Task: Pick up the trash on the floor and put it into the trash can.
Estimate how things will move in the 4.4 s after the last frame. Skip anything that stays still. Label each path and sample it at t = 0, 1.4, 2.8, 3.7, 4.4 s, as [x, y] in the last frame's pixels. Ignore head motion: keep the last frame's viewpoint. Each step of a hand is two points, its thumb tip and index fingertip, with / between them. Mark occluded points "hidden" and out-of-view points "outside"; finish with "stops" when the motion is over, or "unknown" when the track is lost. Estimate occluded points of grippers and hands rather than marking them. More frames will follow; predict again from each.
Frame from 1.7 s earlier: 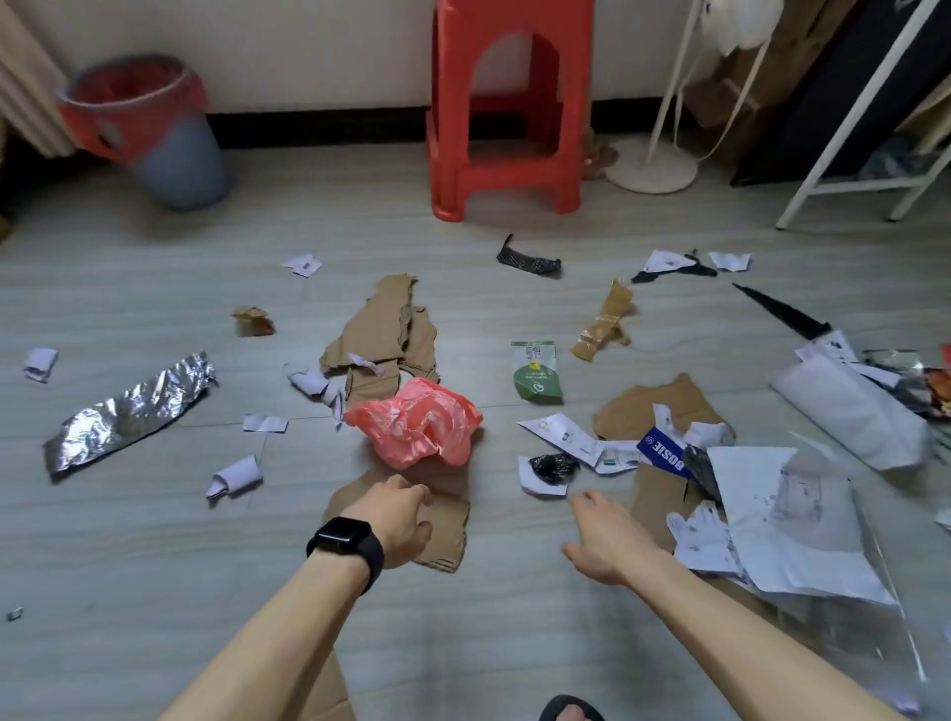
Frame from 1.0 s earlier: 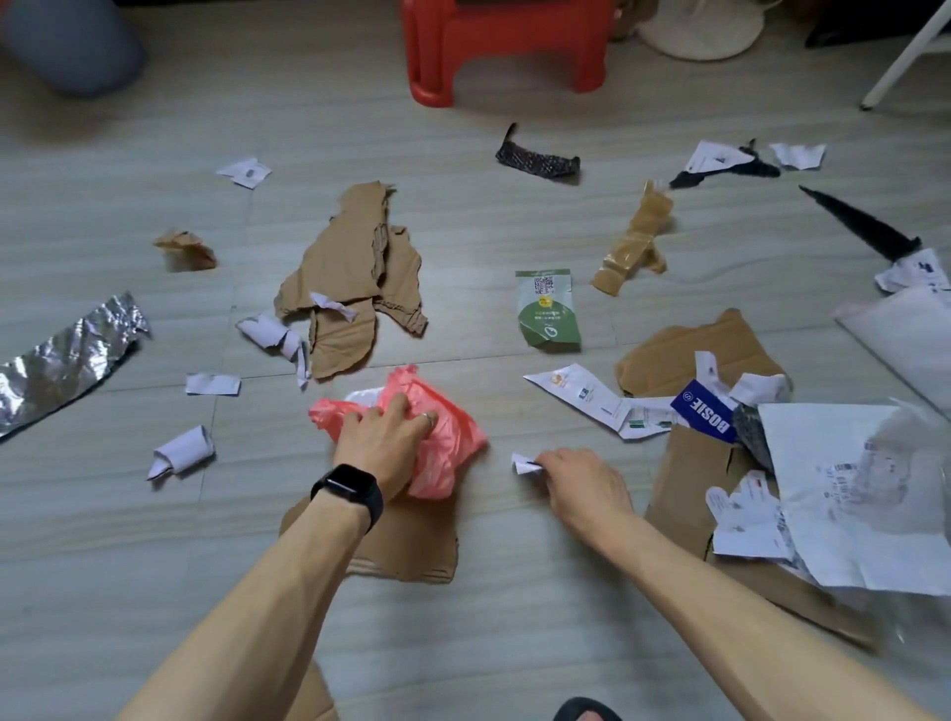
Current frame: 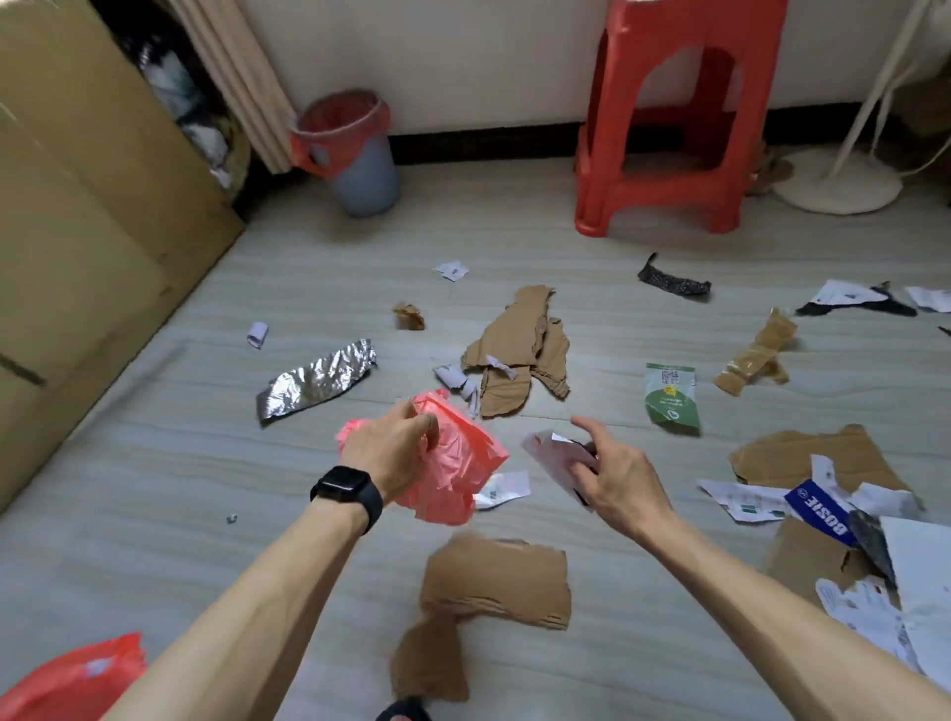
pink plastic bag: [438, 458] [65, 556] [371, 569] [337, 564] [345, 538]
left hand: [420, 442]/[432, 438] [61, 516]/[83, 482] [327, 506]/[313, 441] [196, 438]/[207, 466] [154, 484]/[169, 485]
right hand: [576, 463]/[569, 425] [51, 629]/[190, 367] [446, 496]/[439, 490] [474, 528]/[455, 452] [548, 420]/[555, 432]

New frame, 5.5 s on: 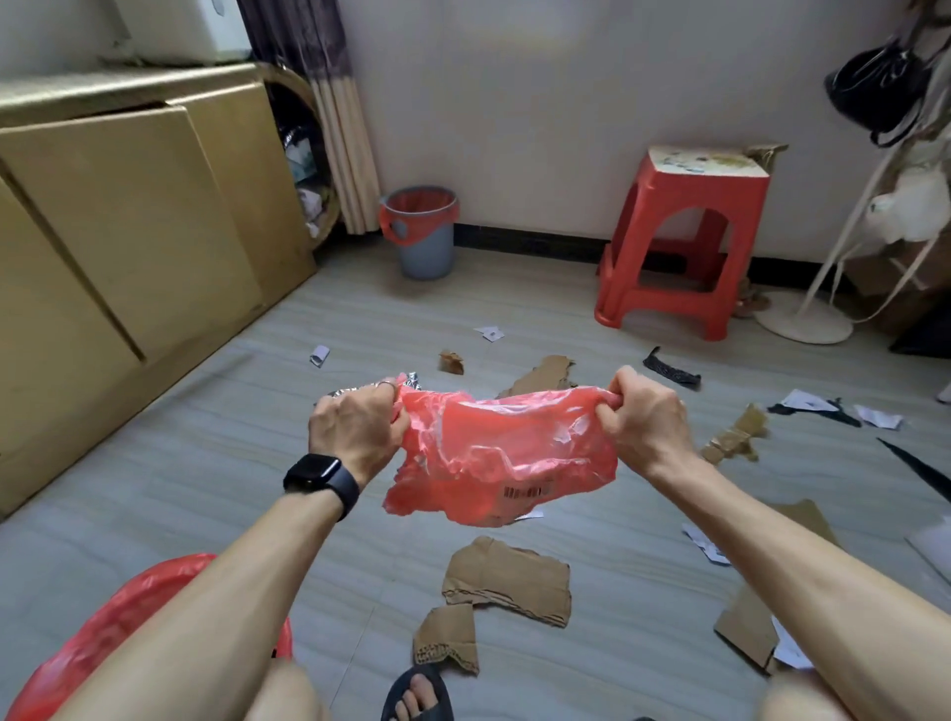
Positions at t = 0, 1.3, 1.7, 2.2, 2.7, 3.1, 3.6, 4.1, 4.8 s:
pink plastic bag: [502, 450] [515, 445] [528, 482] [504, 448] [503, 419] [493, 385] [496, 413] [483, 411] [464, 371]
left hand: [401, 397]/[390, 401] [502, 409]/[493, 400] [489, 430]/[487, 415] [465, 426]/[459, 400] [466, 428]/[454, 399] [480, 356]/[486, 380] [468, 424]/[468, 388] [477, 424]/[469, 384] [486, 418]/[452, 362]
right hand: [607, 397]/[618, 405] [473, 468]/[527, 366] [511, 451]/[503, 427] [528, 472]/[537, 429] [532, 429]/[538, 404] [520, 399]/[486, 397] [503, 411]/[512, 366] [502, 419]/[511, 396] [480, 403]/[483, 391]

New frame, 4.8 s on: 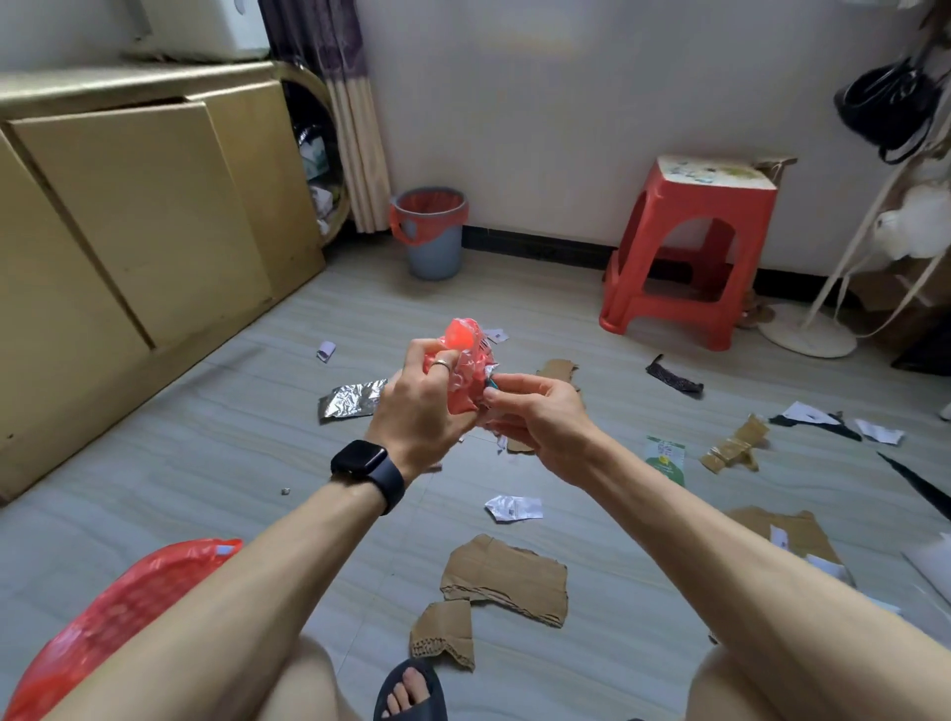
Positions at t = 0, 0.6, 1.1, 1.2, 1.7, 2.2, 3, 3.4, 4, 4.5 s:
pink plastic bag: [465, 366] [169, 533] [207, 646] [215, 652] [219, 669] [219, 671] hidden hidden hidden hidden
white torn shipping label: [514, 508] [514, 508] [514, 508] [514, 508] [514, 508] [514, 508] [514, 508] [514, 508] [490, 506] [480, 428]
rolled white paper scrap: [423, 459] [423, 459] [423, 459] [423, 459] [423, 459] [423, 459] [423, 459] [423, 459] [429, 455] [451, 430]
left hand: [486, 413]/[453, 357] [169, 562]/[175, 543] [279, 652]/[250, 608] [282, 668]/[253, 622] [289, 691]/[253, 638] [246, 710]/[224, 633] [382, 441]/[381, 411] [418, 483]/[416, 466] [421, 458]/[421, 452] [448, 430]/[443, 424]
right hand: [480, 398]/[482, 386] [294, 545]/[285, 501] [246, 597]/[231, 553] [248, 600]/[224, 554] [257, 611]/[250, 557] [247, 611]/[260, 556] [485, 419]/[488, 396] [514, 479]/[519, 458] [493, 503]/[502, 503] [477, 419]/[486, 432]

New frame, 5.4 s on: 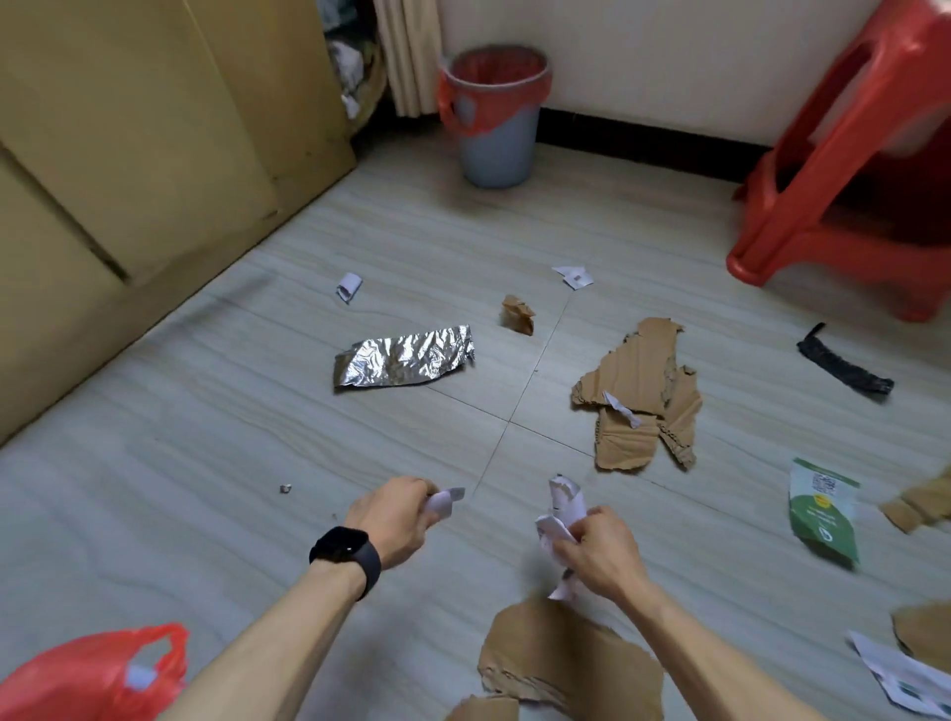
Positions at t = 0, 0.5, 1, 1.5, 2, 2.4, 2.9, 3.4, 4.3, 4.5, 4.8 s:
white torn shipping label: [554, 532] [322, 515] outside outside stops
rolled white paper scrap: [440, 502] outside outside outside hidden hidden hidden hidden hidden hidden hidden
flat white paper strip: [453, 494] [33, 652] hidden hidden hidden hidden hidden hidden hidden hidden hidden
crumpled white paper scraps: [568, 501] [278, 492] outside outside hidden hidden hidden hidden hidden hidden hidden
silver foil wrapper: [404, 358] [404, 358] [404, 358] [404, 358] [404, 358] [398, 353] [415, 429] [366, 416] outside outside outside
tiny crumpled scrap: [285, 488] [285, 488] [285, 488] [285, 488] hidden hidden hidden [91, 592] hidden hidden hidden
left hand: [448, 496]/[437, 499] outside/[30, 682] outside outside [245, 488]/[258, 466] [267, 480]/[278, 469] [274, 482]/[279, 480] [123, 637]/[116, 630] outside outside outside
right hand: [545, 531]/[573, 565] [230, 650]/[314, 679] outside [97, 668]/[123, 604] [401, 446]/[415, 410] [399, 390]/[413, 353] [433, 446]/[431, 445] [386, 449]/[381, 466] outside outside outside/[146, 669]

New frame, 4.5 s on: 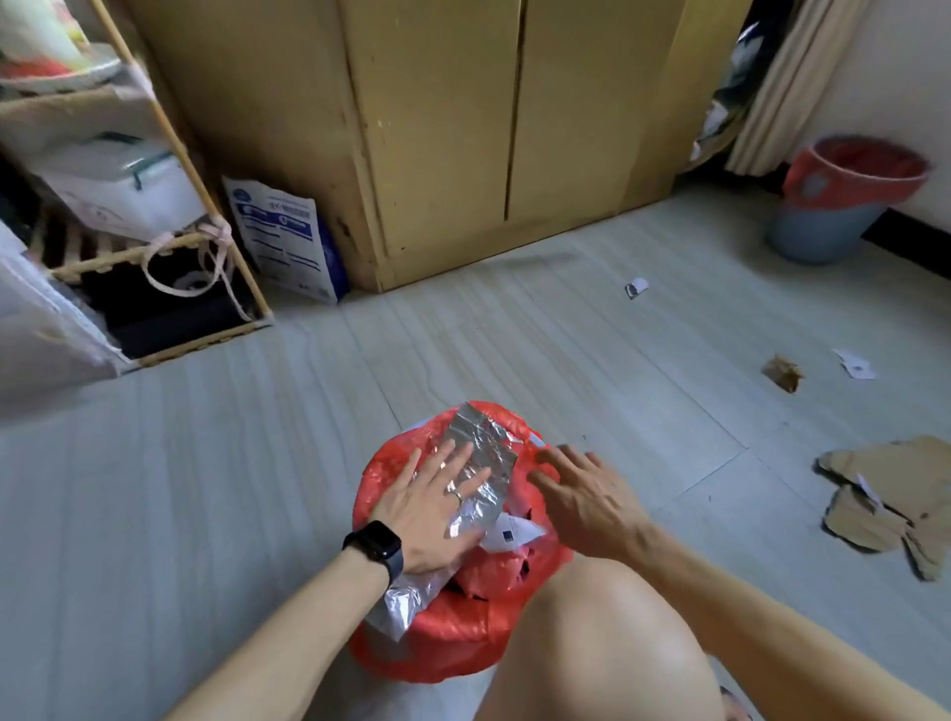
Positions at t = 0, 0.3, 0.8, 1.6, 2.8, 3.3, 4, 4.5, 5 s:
silver foil wrapper: [449, 513] [456, 525] [436, 554] [435, 537] stops
crumpled brown tape scrap: [783, 373] [783, 373] [783, 373] [783, 373] [783, 373] [779, 369] [732, 365] [739, 365] [798, 372]
folded white paper scrap: [636, 287] [636, 287] [636, 287] [636, 287] [636, 287] [636, 287] [649, 291] [691, 333] [692, 331]
white label scrap with QR code: [856, 364] [856, 364] [856, 364] [856, 364] [856, 364] [856, 364] [856, 364] [856, 364] [825, 354]
left hand: [486, 521]/[488, 462] [506, 518]/[497, 477] [484, 532]/[488, 491] [492, 485]/[485, 485] [670, 398]/[669, 385] [681, 402]/[680, 365] [660, 311]/[651, 299] [695, 354]/[697, 339] [696, 352]/[698, 336]
right hand: [549, 499]/[536, 485] [553, 472]/[562, 438] [554, 481]/[553, 437] [552, 484]/[550, 449] [762, 452]/[766, 433] [776, 381]/[789, 358] [724, 377]/[737, 363] [747, 364]/[748, 364] [801, 361]/[806, 364]

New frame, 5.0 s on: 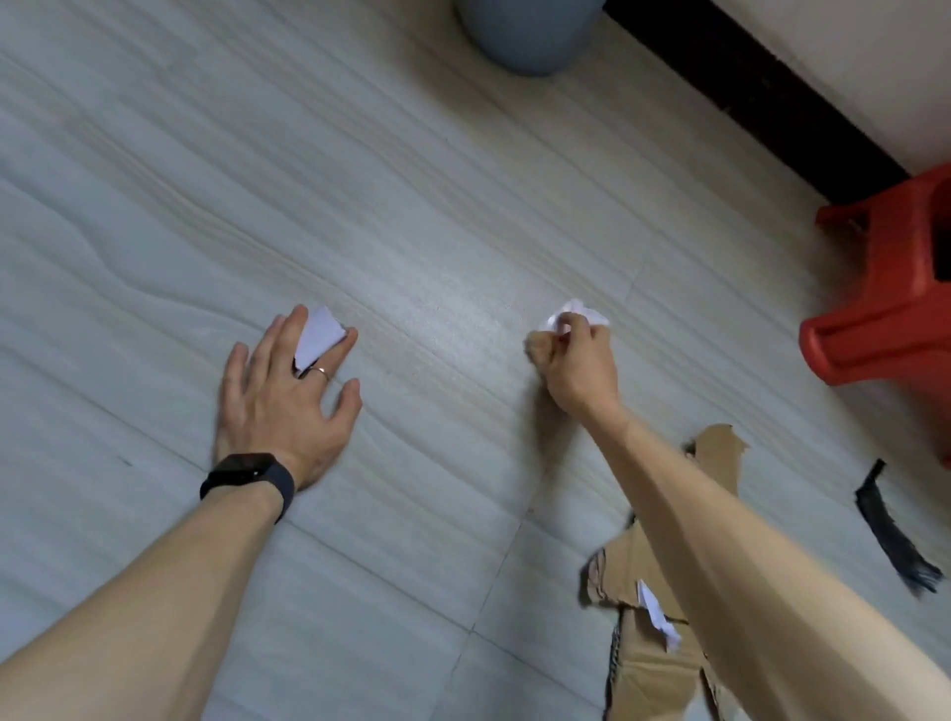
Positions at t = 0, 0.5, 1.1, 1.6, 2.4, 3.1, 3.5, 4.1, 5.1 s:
crumpled brown tape scrap: [538, 349] [387, 619] [361, 628] outside hidden hidden hidden hidden hidden
folded white paper scrap: [316, 337] [339, 352] [296, 633] hidden hidden hidden hidden hidden hidden
white label scrap with QR code: [576, 317] [425, 534] [381, 614] outside hidden hidden hidden hidden hidden
left hand: [344, 381]/[342, 331] [354, 386]/[355, 352] [291, 674]/[303, 609] unknown
right hand: [541, 341]/[549, 338] [409, 625]/[402, 587] [344, 655]/[401, 601] outside unknown

